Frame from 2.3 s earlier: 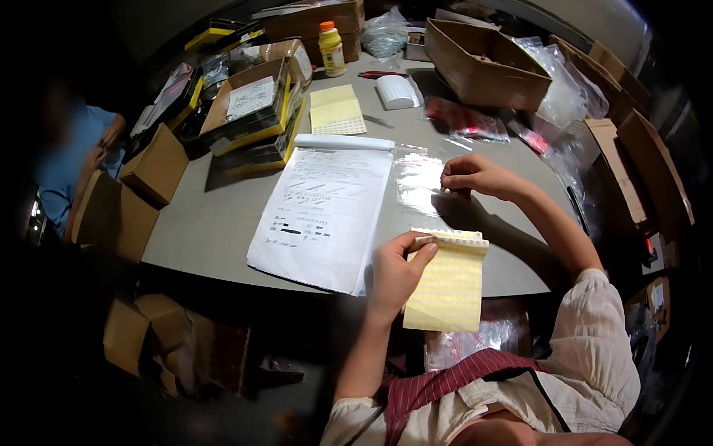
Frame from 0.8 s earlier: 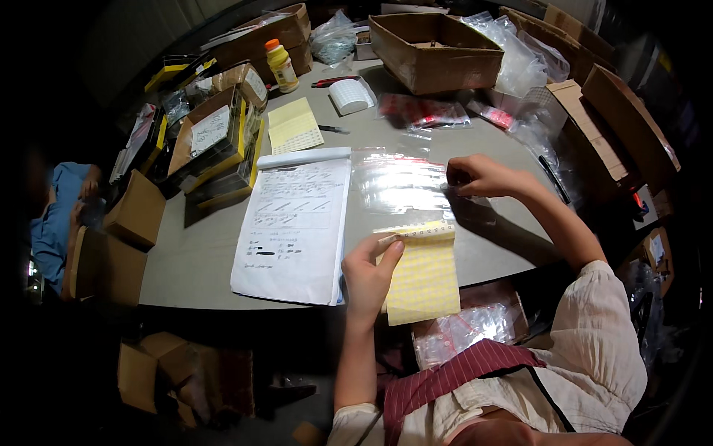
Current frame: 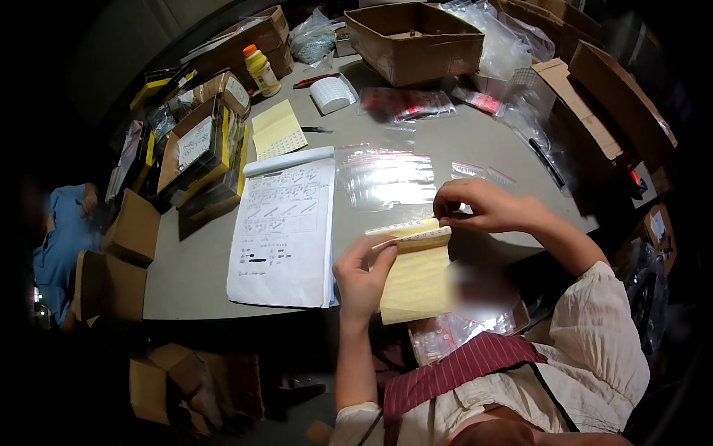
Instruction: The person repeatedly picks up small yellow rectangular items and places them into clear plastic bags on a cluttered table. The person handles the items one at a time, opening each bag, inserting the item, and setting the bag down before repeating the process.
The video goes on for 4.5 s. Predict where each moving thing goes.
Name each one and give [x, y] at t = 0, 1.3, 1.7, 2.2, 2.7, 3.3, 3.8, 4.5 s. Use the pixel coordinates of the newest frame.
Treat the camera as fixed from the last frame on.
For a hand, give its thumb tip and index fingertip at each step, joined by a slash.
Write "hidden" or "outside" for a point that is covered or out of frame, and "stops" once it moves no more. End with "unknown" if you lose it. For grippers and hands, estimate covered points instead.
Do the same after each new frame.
left hand: [392, 248]/[390, 238] [389, 247]/[390, 240] [386, 248]/[384, 237] [383, 251]/[382, 238] [391, 255]/[393, 245] [393, 263]/[398, 248] [394, 266]/[403, 250] [393, 249]/[391, 239]
right hand: [449, 223]/[442, 210] [447, 223]/[440, 211] [456, 227]/[437, 211] [445, 236]/[429, 218] [452, 223]/[445, 225] [456, 226]/[449, 220] [456, 222]/[452, 223] [462, 193]/[460, 187]

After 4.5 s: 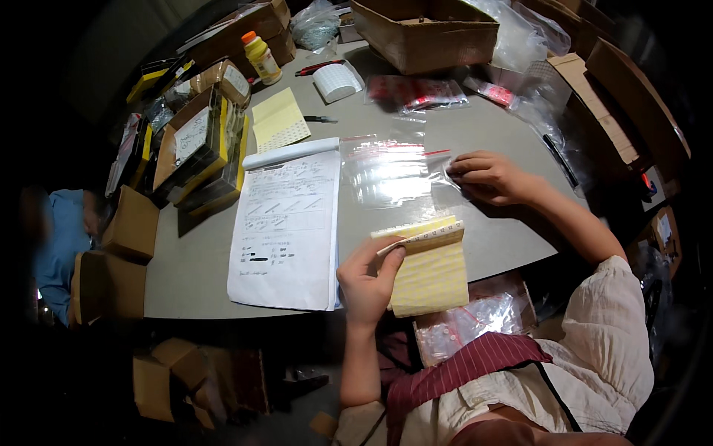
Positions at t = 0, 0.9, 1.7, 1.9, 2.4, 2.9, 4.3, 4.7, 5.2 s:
yellow sticker sheet: [428, 268] [423, 279] [423, 276] [439, 294] [448, 312] [458, 289] [468, 285] [478, 300] [468, 319]
clear zip bag: [515, 185] [515, 185] [515, 185] [515, 185] hidden hidden [517, 179] [513, 170] [506, 258]
clear zip bag: [442, 174] [470, 164] [470, 164] [470, 164] [458, 172] [464, 153] stops
left hand: [398, 249]/[397, 239] [395, 251]/[391, 244] [395, 253]/[391, 245] [416, 280]/[418, 270] [437, 299]/[438, 291] [438, 284]/[438, 274] [446, 280]/[447, 271] [467, 296]/[467, 288] [448, 308]/[452, 295]
right hand: [471, 189]/[469, 183] [462, 245]/[456, 235] [435, 223]/[438, 188] [445, 242]/[440, 223] [457, 189]/[458, 171] [480, 176]/[480, 154] [515, 184]/[515, 178] [514, 175]/[517, 153] [512, 246]/[505, 223]

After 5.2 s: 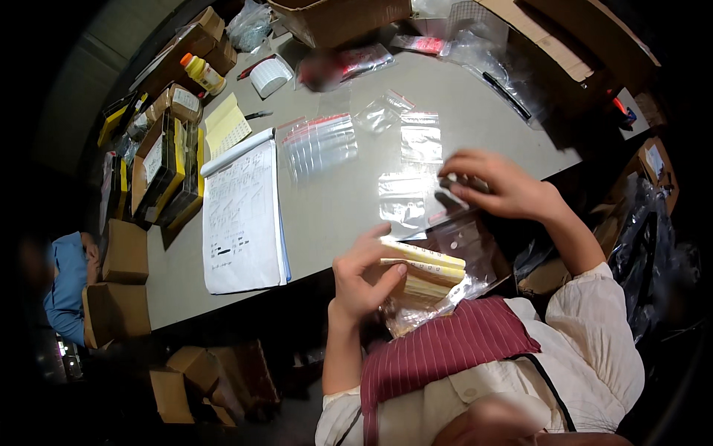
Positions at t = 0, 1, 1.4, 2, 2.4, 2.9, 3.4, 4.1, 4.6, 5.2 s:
yellow sticker sheet: [423, 275] [383, 241] [364, 230] [363, 225] [365, 230] [362, 220] [368, 229] stops
clear zip bag: hidden hidden hidden [325, 98] [325, 98] [343, 87] [349, 95] stops
clear zip bag: hidden hidden hidden hidden hidden hidden hidden [326, 143] [427, 134] [433, 136]
left hand: [400, 266]/[401, 252] [361, 222]/[359, 211] [333, 207]/[337, 205] [332, 207]/[335, 204] [331, 207]/[332, 203] [324, 203]/[335, 204] [330, 203]/[337, 211] [323, 200]/[333, 208] [328, 201]/[335, 210] [328, 207]/[333, 206]
right hand: [458, 192]/[448, 170] [408, 209]/[392, 192] [387, 163]/[382, 155] [377, 143]/[378, 130] [375, 185]/[355, 173] [348, 96]/[356, 81] [354, 190]/[345, 181] [347, 136]/[347, 125] [417, 140]/[428, 116] [411, 137]/[418, 109]

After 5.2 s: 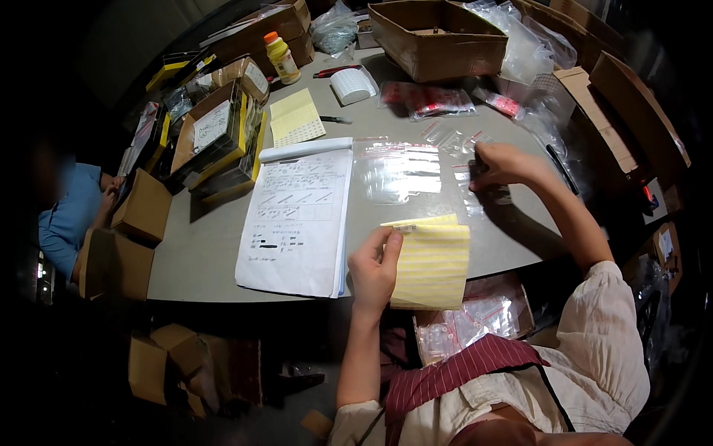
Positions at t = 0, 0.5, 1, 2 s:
yellow sticker sheet: [429, 263] [430, 269] [428, 283] [430, 268]
clear zip bag: [495, 192] [509, 198] stops
clear zip bag: hidden hidden [423, 169] [442, 175]
right hand: [473, 187]/[484, 162] [437, 226]/[439, 212] [430, 241]/[419, 228] [455, 177]/[468, 168]

